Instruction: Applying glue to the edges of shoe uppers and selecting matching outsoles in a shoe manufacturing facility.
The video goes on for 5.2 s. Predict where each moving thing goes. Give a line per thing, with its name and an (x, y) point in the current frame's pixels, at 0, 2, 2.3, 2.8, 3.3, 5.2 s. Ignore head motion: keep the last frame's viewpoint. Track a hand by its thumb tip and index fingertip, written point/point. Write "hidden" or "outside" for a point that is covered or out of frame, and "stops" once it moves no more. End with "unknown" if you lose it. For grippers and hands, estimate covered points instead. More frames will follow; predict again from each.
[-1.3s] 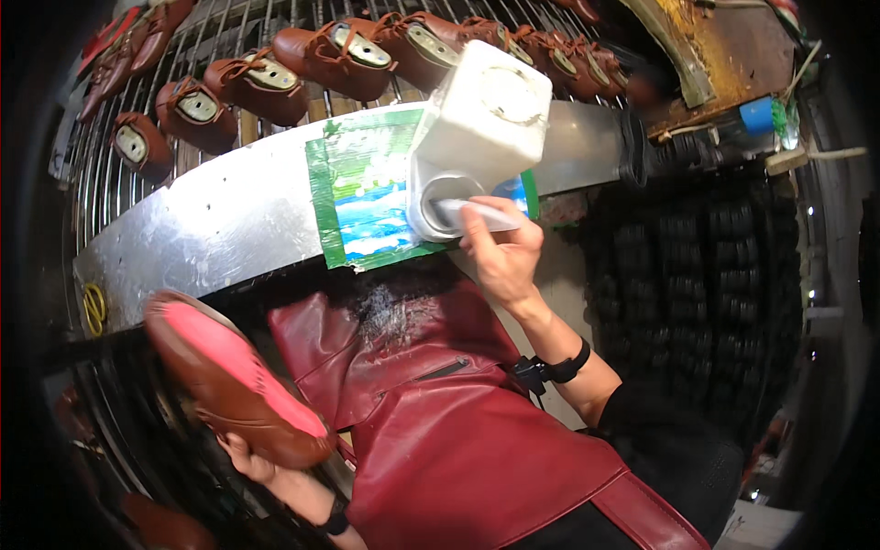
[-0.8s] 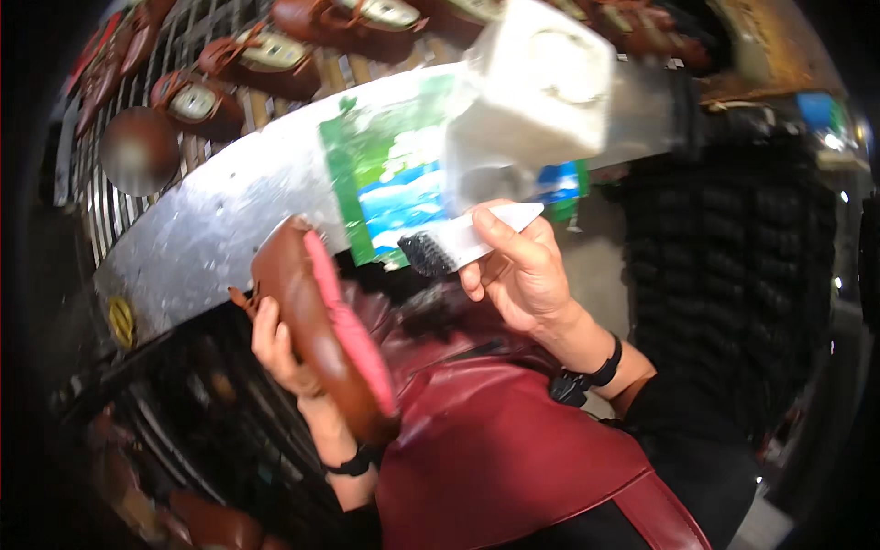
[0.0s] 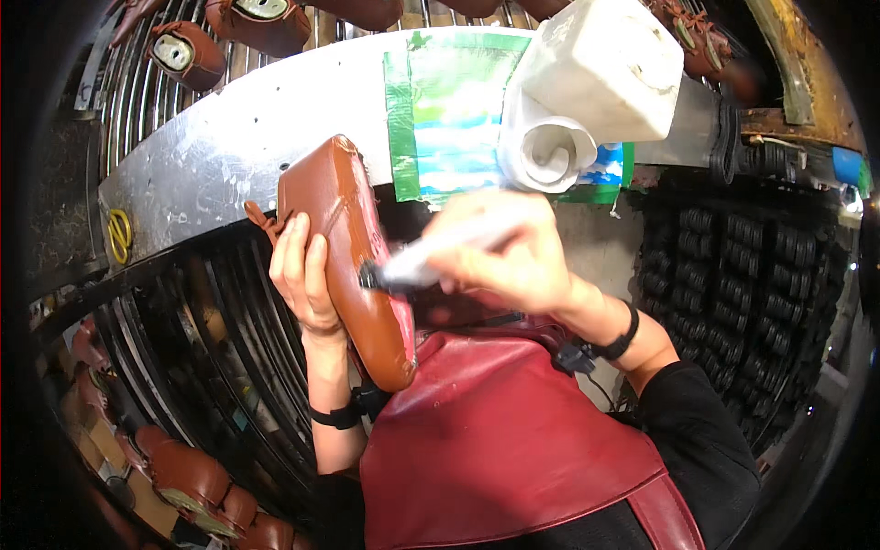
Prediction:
white-handled glue brush: (433, 253) (575, 177) (550, 139) (502, 328) (533, 360) hidden
brown leather shoe upper: (346, 261) (348, 223) (404, 252) (379, 236) (344, 222) hidden
left hand: (339, 245)/(318, 235) (321, 291)/(293, 219) (355, 315)/(345, 232) (312, 253)/(338, 196) (270, 218)/(323, 181) outside
right hand: (435, 263)/(425, 253) (576, 161)/(569, 169) (569, 117)/(554, 128) (486, 338)/(487, 323) (509, 373)/(511, 350) (676, 278)/(685, 269)

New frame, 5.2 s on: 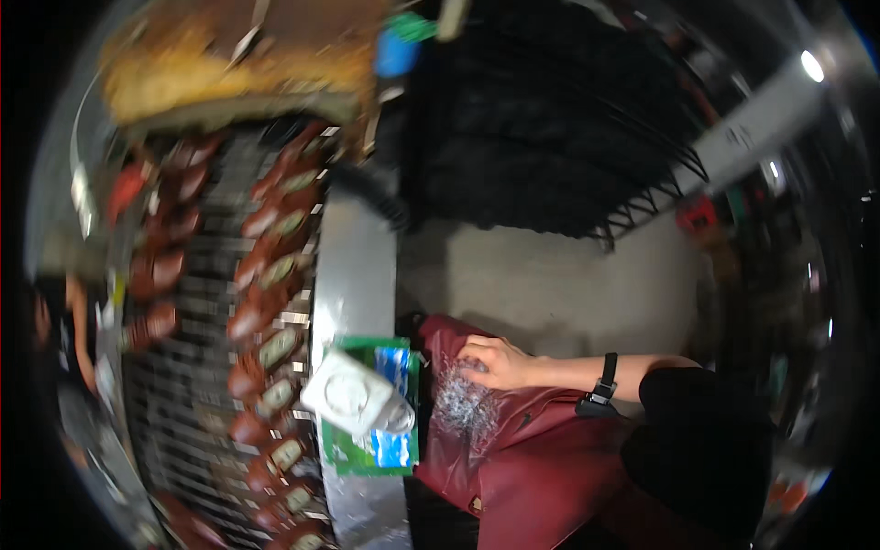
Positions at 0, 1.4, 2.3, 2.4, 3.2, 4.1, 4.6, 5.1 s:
black rubber outsole: hidden hidden (417, 239) (397, 261) (296, 230) (265, 178) stops
black rubber outsole: hidden hidden (472, 211) (449, 212) (304, 187) (268, 152) stops
black rubber outsole: hidden hidden hidden hidden (308, 291) (345, 320) (245, 290) hidden
black rubber outsole: hidden hidden hidden hidden (357, 211) (352, 264) (235, 246) hidden
left hand: (301, 494)/(276, 485) (632, 168)/(620, 174) (466, 297)/(426, 288) (445, 311)/(403, 306) (336, 238)/(304, 272) (375, 335)/(355, 353) (247, 294)/(251, 306) (321, 279)/(314, 278)
right hand: (465, 374)/(460, 359) (646, 170)/(645, 173) (537, 223)/(512, 216) (508, 224)/(484, 217) (336, 202)/(330, 168) (370, 296)/(376, 256) (276, 240)/(242, 213) (448, 261)/(436, 251)

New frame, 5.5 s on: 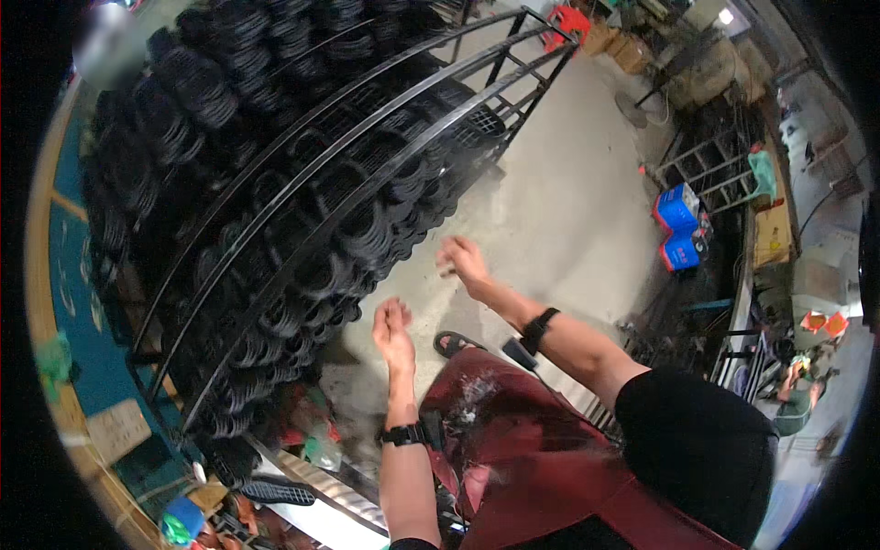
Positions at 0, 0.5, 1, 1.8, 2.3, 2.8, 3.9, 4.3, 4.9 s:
black rubber outsole: hidden hidden hidden (371, 543) (360, 538) outside outside stops
black rubber outsole: hidden hidden (459, 246) (366, 546) (308, 527) (317, 518) outside outside outside
black rubber outsole: hidden hidden hidden hidden hidden hidden outside (353, 540) outside
left hand: (398, 310)/(406, 306) (371, 200)/(385, 186) (440, 297)/(445, 289) (406, 539)/(379, 519) (378, 529)/(377, 537) outside outside (372, 526)/(380, 540) outside
right hand: (445, 243)/(442, 243) (403, 173)/(399, 171) (478, 273)/(474, 269) (399, 543)/(391, 532) (288, 513)/(291, 510) (347, 523)/(317, 495) outside (329, 540)/(294, 523) outside

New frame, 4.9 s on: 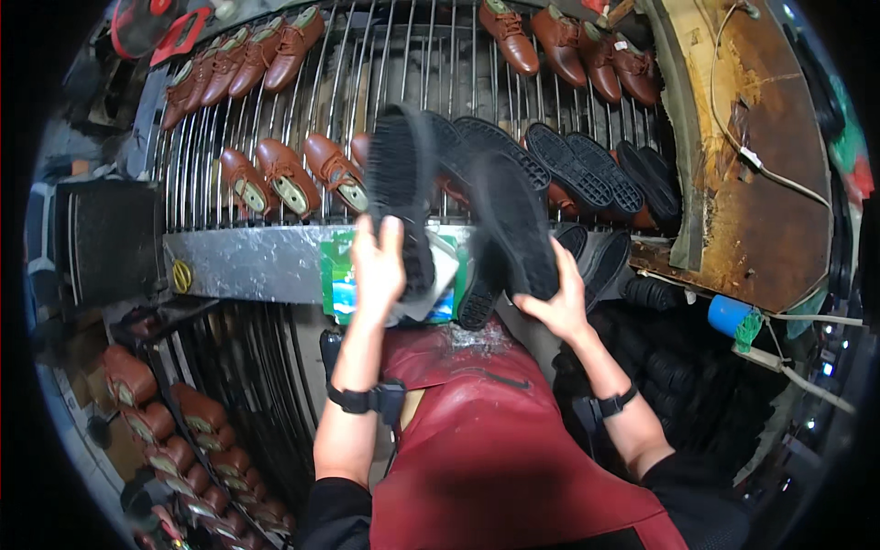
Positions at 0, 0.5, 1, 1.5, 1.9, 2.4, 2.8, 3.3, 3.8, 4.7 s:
white-handled glue brush: hidden hidden hidden hidden hidden (365, 335) (365, 335) (378, 324) (394, 344) (323, 280)
brown leather shoe upper: hidden hidden hidden hidden hidden hidden (204, 422) (206, 402) (262, 311) (302, 328)
black rubber outsole: (401, 199) (331, 163) (348, 163) (348, 163) (348, 163) (348, 163) (348, 163) (348, 163) hidden hidden
black rubber outsole: (516, 227) (379, 156) (379, 156) (379, 156) (379, 156) (379, 156) (379, 156) (379, 156) hidden hidden
black rubber outsole: (483, 279) (489, 271) (494, 265) (282, 181) (237, 169) (251, 161) stops
black rubber outsole: (567, 247) (567, 247) (548, 260) (419, 182) (262, 159) (287, 172) stops
left hand: (393, 222)/(381, 216) (339, 186)/(325, 189) (485, 301)/(467, 286) (291, 205)/(277, 188) (236, 170)/(238, 171) (233, 328)/(222, 327) (186, 430)/(184, 418) (199, 410)/(193, 397) (256, 330)/(248, 313) (297, 328)/(292, 328)
right hand: (514, 295)/(546, 238) (431, 215)/(455, 186) (516, 274)/(544, 287) (409, 251)/(443, 201) (268, 192)/(292, 154) (340, 297)/(319, 259) (395, 359)/(398, 351) (387, 312)/(388, 310) (399, 335)/(398, 334) (316, 277)/(318, 277)

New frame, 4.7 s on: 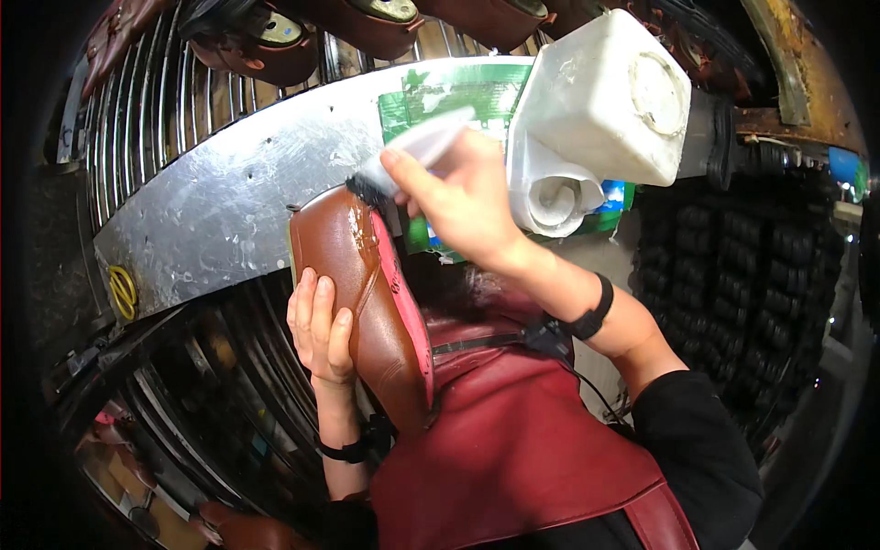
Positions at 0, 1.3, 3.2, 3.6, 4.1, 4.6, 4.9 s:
white-handled glue brush: (410, 154) (548, 414) (567, 280) (511, 397) (565, 403) (580, 208) (485, 240)
brown leather shoe upper: (364, 302) (390, 314) (423, 304) (387, 293) (368, 272) (344, 257) (268, 207)
left hand: (349, 308)/(341, 308) (357, 284)/(337, 248) (363, 357)/(350, 273) (320, 309)/(336, 254) (290, 267)/(326, 233) (318, 252)/(318, 204) (212, 214)/(212, 184)
right hand: (389, 156)/(387, 162) (523, 425)/(525, 411) (567, 273)/(546, 276) (507, 413)/(503, 395) (549, 414)/(543, 395) (552, 185)/(536, 180) (505, 215)/(487, 232)

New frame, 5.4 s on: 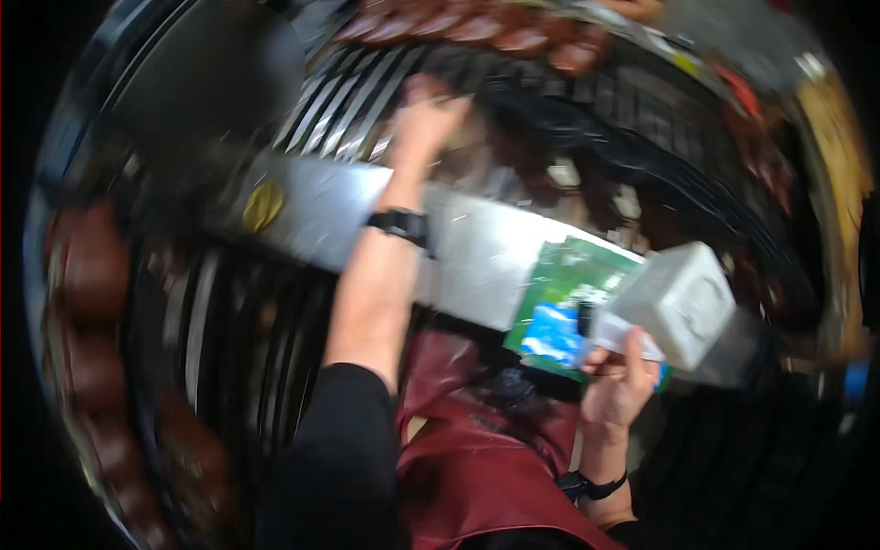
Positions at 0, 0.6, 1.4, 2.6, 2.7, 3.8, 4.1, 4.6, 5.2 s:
white-handled glue brush: (619, 334) (616, 367) (592, 374) (572, 410) (569, 416) (640, 379) (627, 378) (594, 402) (559, 459)
brown leather shoe upper: (429, 117) (456, 126) (487, 139) stops
brown leather shoe upper: hidden (205, 433) (472, 353) (484, 356) (485, 356) (482, 282) (496, 363) (500, 374) (482, 349)
left hand: (466, 100)/(427, 96) (173, 444)/(168, 418) (455, 349)/(460, 334) (489, 349)/(483, 312) (492, 348)/(486, 309) (452, 315)/(452, 253) (466, 384)/(467, 334) (466, 365)/(482, 340) (448, 319)/(475, 315)
right hand: (638, 331)/(627, 332) (620, 363)/(616, 355) (612, 368)/(597, 369) (562, 429)/(559, 421) (561, 427)/(560, 418) (640, 374)/(637, 368) (646, 370)/(629, 372) (597, 397)/(587, 400) (547, 463)/(556, 451)

